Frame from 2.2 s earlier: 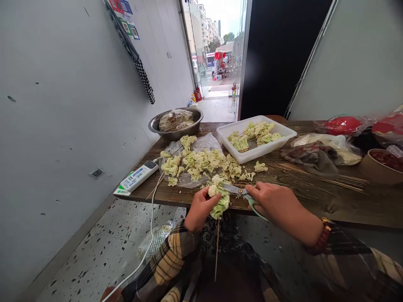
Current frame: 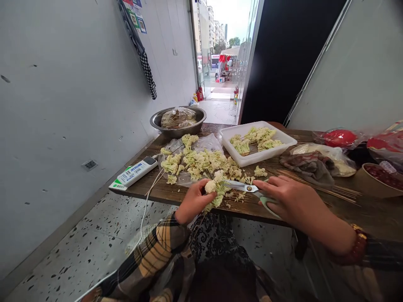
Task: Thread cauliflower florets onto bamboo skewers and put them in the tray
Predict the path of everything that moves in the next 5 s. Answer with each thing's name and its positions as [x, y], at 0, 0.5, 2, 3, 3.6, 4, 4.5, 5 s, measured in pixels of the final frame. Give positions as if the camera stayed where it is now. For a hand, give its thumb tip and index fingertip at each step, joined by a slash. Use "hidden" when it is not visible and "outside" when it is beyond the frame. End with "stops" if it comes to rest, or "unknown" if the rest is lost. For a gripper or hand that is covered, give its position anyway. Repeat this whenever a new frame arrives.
green-handled scissors: [254, 190] [271, 194] [253, 173] [264, 193] [257, 192] [255, 190] [256, 191] [246, 183]
bamboo skewer with cauliflower florets: [217, 190] [224, 185] [225, 175] [220, 179] stops
left hand: [218, 194]/[219, 189] [214, 193]/[223, 189] [210, 167]/[215, 165] [204, 169]/[206, 171] stops
right hand: [268, 199]/[256, 186] [267, 202]/[264, 185] [240, 179]/[245, 171] [272, 200]/[262, 186] [269, 197]/[255, 185] [265, 194]/[253, 183] [264, 197]/[255, 187] [249, 191]/[246, 178]

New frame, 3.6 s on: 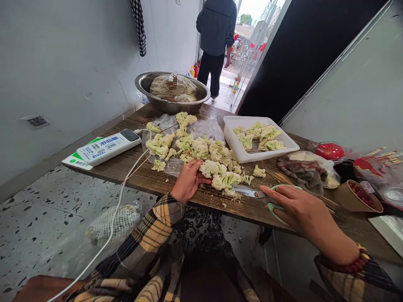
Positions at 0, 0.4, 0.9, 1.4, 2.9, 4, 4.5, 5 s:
green-handled scissors: [261, 195] [259, 193] [258, 194] [253, 185] [254, 196] [264, 202] [274, 185] [246, 177]
bamboo skewer with cauliflower florets: [220, 175] [219, 174] [220, 174] [218, 175] [218, 173] [224, 171] [234, 174] [240, 179]
left hand: [205, 161]/[204, 165] [205, 161]/[204, 164] [204, 161]/[203, 164] [201, 162]/[202, 164] [201, 162]/[201, 164] [209, 163]/[210, 161] [217, 162]/[218, 160] [232, 172]/[228, 168]
right hand: [273, 203]/[260, 188] [269, 200]/[258, 186] [266, 201]/[258, 189] [256, 195]/[254, 180] [259, 204]/[253, 190] [262, 208]/[261, 193] [268, 195]/[271, 178] [255, 190]/[251, 173]

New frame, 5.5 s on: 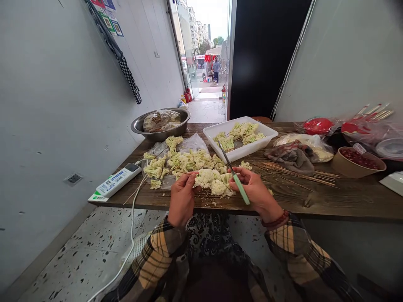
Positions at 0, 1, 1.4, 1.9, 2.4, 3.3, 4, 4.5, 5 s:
green-handled scissors: [234, 174] [261, 167] [238, 184] [242, 180] [243, 176] [243, 175] [251, 166] stops
left hand: [196, 175]/[198, 175] [194, 159]/[198, 160] [196, 163]/[198, 162] [197, 167]/[200, 167] [196, 173]/[197, 173] [192, 176]/[192, 178] [196, 178]/[194, 182] [194, 181]/[194, 183] [189, 182]/[189, 184]
right hand: [228, 184]/[229, 172] [256, 169]/[255, 162] [232, 188]/[237, 176] [233, 183]/[236, 177] [232, 183]/[236, 175] [235, 176]/[236, 174] [239, 171]/[243, 164] [237, 172]/[242, 164] [241, 174]/[244, 165]

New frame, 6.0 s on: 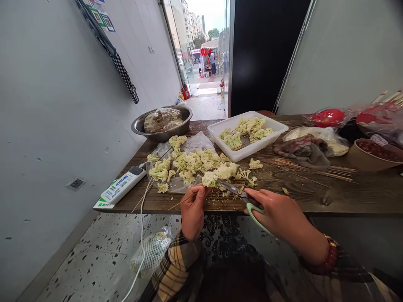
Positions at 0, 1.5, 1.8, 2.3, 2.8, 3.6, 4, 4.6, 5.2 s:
green-handled scissors: [246, 199] [252, 203] [252, 205] [248, 205] [250, 205] [240, 199] [234, 194] [210, 177] [240, 159]
bamboo skewer with cauliflower florets: [219, 174] [222, 177] [223, 177] [224, 178] [223, 178] [221, 176] [218, 176] [215, 186] [213, 182]
left hand: [203, 190]/[205, 190] [213, 198]/[214, 198] [215, 199]/[215, 199] [213, 197]/[214, 198] [210, 196]/[211, 196] [206, 194]/[207, 195] [204, 193]/[205, 194] [207, 198]/[209, 198] [196, 196]/[196, 198]
right hand: [252, 207]/[245, 192] [253, 213]/[250, 199] [249, 214]/[247, 201] [249, 212]/[247, 205] [251, 217]/[249, 200] [241, 208]/[237, 195] [229, 200]/[226, 188] [225, 185]/[213, 171] [241, 172]/[241, 156]

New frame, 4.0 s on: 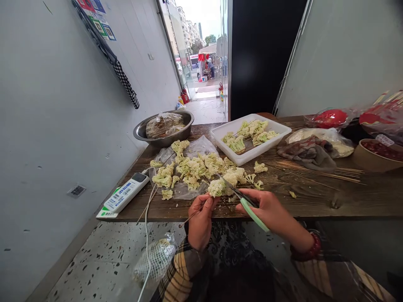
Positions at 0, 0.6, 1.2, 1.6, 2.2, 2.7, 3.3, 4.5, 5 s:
green-handled scissors: [242, 200] [219, 183] [249, 162] [272, 172] [291, 189] [298, 191] stops
bamboo skewer with cauliflower florets: [225, 181] [222, 192] [220, 187] [218, 187] [220, 188] [233, 183] [240, 182] [237, 168] [220, 186]
left hand: [211, 199]/[211, 200] [214, 204]/[217, 205] [203, 203]/[203, 205] [199, 203]/[199, 205] [201, 203]/[201, 205] [213, 201]/[215, 202] [222, 204]/[225, 202] [218, 221]/[226, 218] [227, 198]/[222, 188]
right hand: [238, 206]/[233, 193] [233, 191]/[220, 176] [249, 177]/[247, 160] [275, 182]/[273, 169] [302, 196]/[293, 186] [238, 210]/[230, 203] [234, 202]/[234, 202] [241, 194]/[241, 197] [232, 209]/[231, 209]

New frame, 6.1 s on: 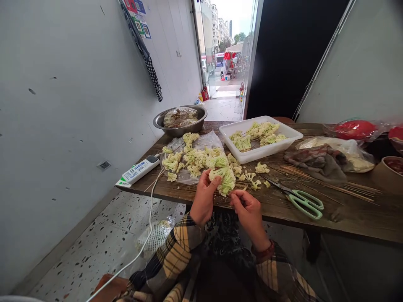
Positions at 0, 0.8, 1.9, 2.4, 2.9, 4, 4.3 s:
green-handled scissors: [296, 196] [296, 196] [288, 195] [268, 221] [250, 218] [264, 211] [281, 193]
right hand: [232, 195]/[229, 198] [234, 197]/[231, 201] [296, 202]/[290, 192] [267, 230]/[262, 208] [248, 235]/[246, 208] [254, 213]/[251, 207] [283, 200]/[280, 188]

